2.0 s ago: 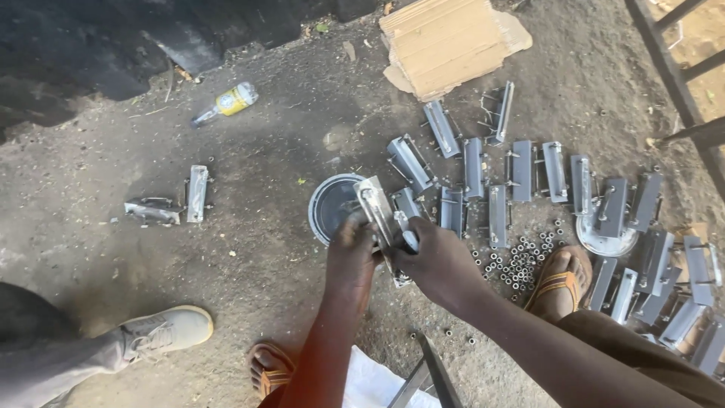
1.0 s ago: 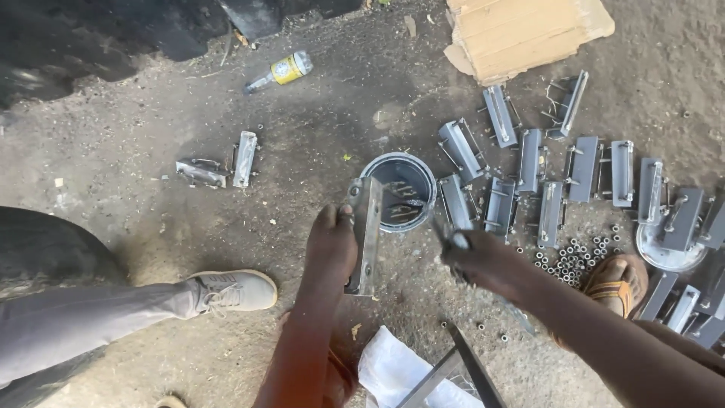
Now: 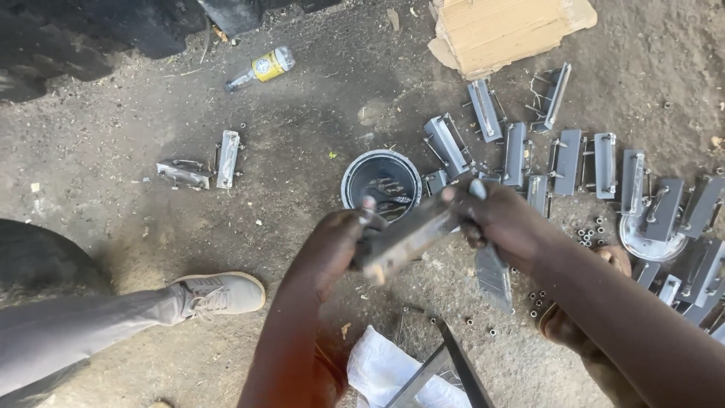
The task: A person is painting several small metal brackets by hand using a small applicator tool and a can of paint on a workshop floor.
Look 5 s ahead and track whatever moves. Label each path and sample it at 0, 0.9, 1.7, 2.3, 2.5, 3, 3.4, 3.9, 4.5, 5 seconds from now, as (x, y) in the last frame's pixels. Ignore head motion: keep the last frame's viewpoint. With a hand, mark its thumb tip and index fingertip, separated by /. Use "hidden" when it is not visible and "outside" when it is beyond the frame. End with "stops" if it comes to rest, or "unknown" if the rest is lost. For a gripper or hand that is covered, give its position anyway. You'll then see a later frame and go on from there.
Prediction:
metal angle bracket with holes: (410, 236) (359, 216) (404, 203) (411, 174) (411, 175) (288, 144) (277, 170) (284, 186) (281, 183) (292, 178)
gray paintbrush: (487, 249) (436, 259) (443, 255) (425, 250) (420, 256) (434, 193) (406, 222) (396, 187) (371, 183) (408, 168)
left hand: (373, 209)/(386, 229) (317, 220)/(330, 231) (361, 215)/(371, 231) (396, 220)/(393, 231) (398, 219)/(399, 231) (293, 210)/(294, 199) (269, 214)/(276, 223) (266, 218)/(280, 224) (266, 216)/(283, 225) (272, 209)/(291, 219)
right hand: (453, 198)/(442, 206) (401, 196)/(405, 206) (414, 221)/(410, 220) (401, 200)/(396, 206) (393, 196)/(387, 202) (461, 130)/(435, 179) (424, 209)/(417, 206) (406, 199)/(402, 185) (363, 185)/(365, 177) (421, 152)/(422, 158)

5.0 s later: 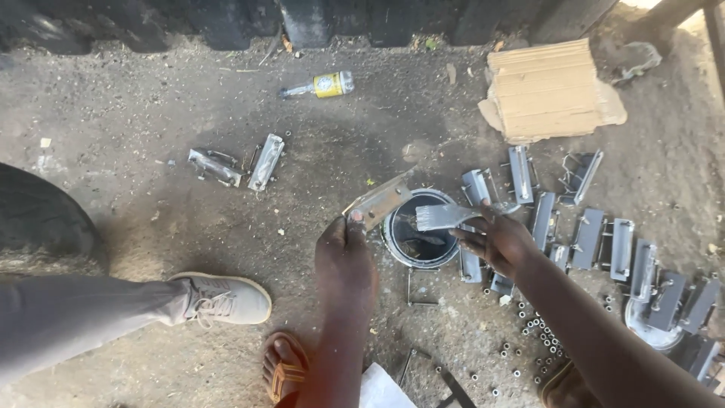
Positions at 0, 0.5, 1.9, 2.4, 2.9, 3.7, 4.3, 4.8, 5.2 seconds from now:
metal angle bracket with holes: (379, 202) (415, 214) (391, 207) (412, 208) (441, 219) (441, 214) (442, 215) (449, 222) (444, 213)
gray paintbrush: (462, 214) (504, 218) (500, 225) (500, 215) (522, 210) (531, 208) (534, 209) (528, 208) (553, 202)
left hand: (350, 228)/(369, 242) (374, 234)/(393, 244) (351, 227)/(370, 240) (373, 227)/(392, 241) (395, 229)/(413, 247) (392, 223)/(409, 227) (394, 226)/(414, 232) (403, 229)/(422, 245) (392, 220)/(414, 234)
right hand: (484, 203)/(474, 207) (530, 250)/(519, 218) (507, 224)/(506, 226) (525, 207)/(505, 210) (538, 200)/(530, 204) (553, 193)/(548, 199) (556, 193)/(545, 199) (541, 200)/(531, 202) (563, 190)/(557, 195)

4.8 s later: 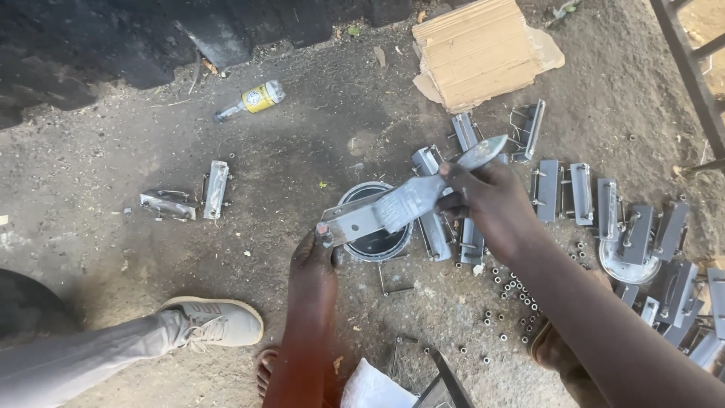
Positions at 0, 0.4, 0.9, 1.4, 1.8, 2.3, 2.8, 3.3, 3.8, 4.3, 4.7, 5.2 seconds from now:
metal angle bracket with holes: (368, 215) (357, 209) (358, 216) (339, 209) (342, 213) (364, 234) (366, 226) (365, 222) (369, 216) (357, 217) (354, 202) (345, 205)
gray paintbrush: (437, 185) (463, 172) (459, 177) (421, 190) (411, 201) (373, 221) (385, 202) (384, 200) (399, 187) (393, 192) (462, 146) (387, 205)
left hand: (325, 232)/(346, 244) (306, 227)/(329, 237) (313, 235)/(329, 254) (319, 244)/(332, 253) (309, 236)/(325, 245) (339, 245)/(349, 251) (335, 241)/(356, 248) (332, 247)/(355, 244) (337, 253)/(358, 242) (333, 247)/(352, 243) (322, 249)/(333, 246) (322, 250)/(326, 251)
right hand: (441, 176)/(445, 177) (464, 160)/(470, 163) (462, 167)/(470, 166) (435, 185)/(436, 169) (414, 210)/(406, 198) (388, 226)/(376, 214) (400, 217)/(396, 202) (398, 213)/(397, 198) (401, 203)/(396, 184) (401, 203)/(398, 182) (458, 162)/(462, 150) (401, 211)/(403, 202)

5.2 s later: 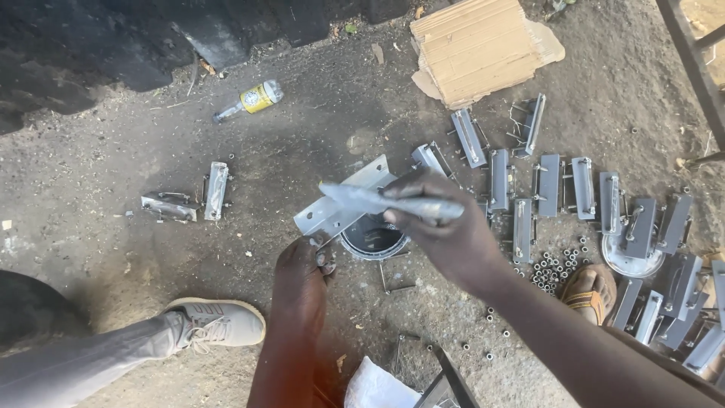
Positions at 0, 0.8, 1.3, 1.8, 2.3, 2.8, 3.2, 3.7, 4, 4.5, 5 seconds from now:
metal angle bracket with holes: (346, 204) (352, 200) (348, 200) (392, 224) (392, 223) (383, 224) (376, 215) (381, 211) (379, 222) (371, 218) (357, 214)
gray paintbrush: (387, 203) (458, 142) (451, 151) (438, 167) (437, 172) (419, 190) (431, 179) (463, 158) (435, 170) (467, 167) (434, 181)
left hand: (324, 249)/(327, 250) (319, 242)/(318, 241) (317, 242)/(314, 240) (327, 248)/(339, 243) (320, 256)/(336, 251) (329, 241)/(340, 246) (322, 238)/(336, 240) (312, 254)/(334, 238) (313, 260)/(330, 250) (314, 236)/(332, 232) (305, 236)/(322, 226)
right hand: (402, 209)/(404, 199) (465, 153)/(475, 139) (457, 163)/(466, 146) (455, 150)/(455, 159) (448, 164)/(449, 168) (438, 177)/(430, 181) (446, 165)/(440, 170) (460, 161)/(457, 155) (439, 168)/(435, 170) (484, 154)/(474, 159) (446, 168)/(440, 177)

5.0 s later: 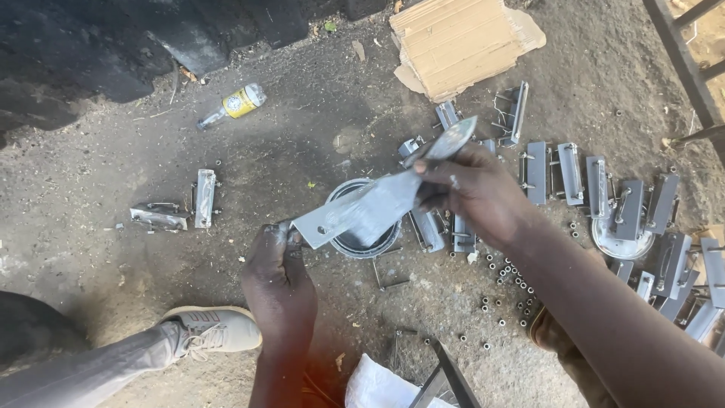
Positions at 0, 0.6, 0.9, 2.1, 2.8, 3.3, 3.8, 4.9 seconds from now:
metal angle bracket with holes: (338, 218) (335, 208) (329, 217) (358, 215) (353, 255) (326, 253) (358, 249) (362, 232)
gray paintbrush: (410, 181) (441, 156) (382, 227) (466, 168) (455, 172) (453, 170) (444, 169) (437, 164)
left hand: (286, 244)/(302, 232) (278, 242)/(299, 233) (279, 248)/(300, 245) (303, 241)/(322, 238) (344, 268)/(337, 287) (309, 267)/(305, 252) (315, 271)/(318, 262) (327, 251)/(330, 246)
right hand: (421, 167)/(416, 176) (440, 155)/(437, 156) (383, 235)/(375, 220) (470, 172)/(462, 169) (458, 165)/(450, 173) (453, 165)/(446, 175) (451, 161)/(442, 173) (436, 174)/(435, 165)

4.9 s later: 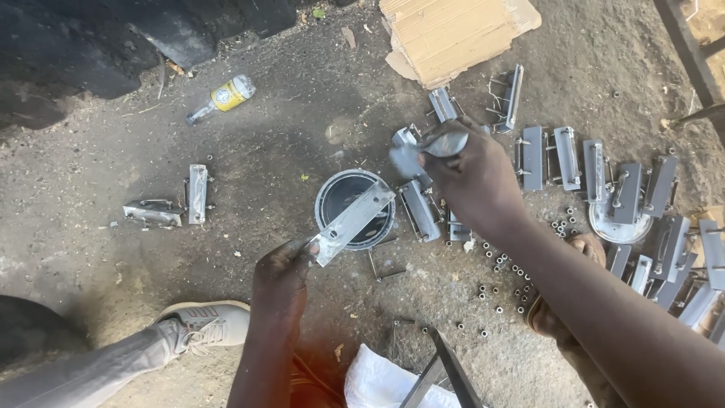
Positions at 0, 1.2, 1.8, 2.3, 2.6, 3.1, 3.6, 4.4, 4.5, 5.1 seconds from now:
metal angle bracket with holes: (352, 223) (318, 212) (267, 201) (256, 208) (277, 211) (307, 214) (339, 218) (331, 220) (333, 219) (326, 220)
gray paintbrush: (426, 152) (424, 159) (361, 195) (361, 192) (383, 196) (400, 184) (390, 186) (421, 169) (428, 162) (433, 165)
left hand: (317, 243)/(321, 238) (283, 244)/(287, 233) (245, 234)/(250, 223) (236, 240)/(241, 226) (251, 238)/(258, 228) (271, 235)/(283, 231) (299, 227)/(314, 231) (283, 232)/(298, 235) (281, 235)/(294, 237) (276, 234)/(290, 235)
right hand: (425, 163)/(424, 153) (419, 172)/(423, 154) (365, 198)/(372, 193) (357, 194)/(363, 190) (381, 192)/(391, 187) (425, 176)/(413, 173) (400, 178)/(397, 176) (427, 160)/(435, 152) (432, 156)/(441, 148) (438, 156)/(449, 147)

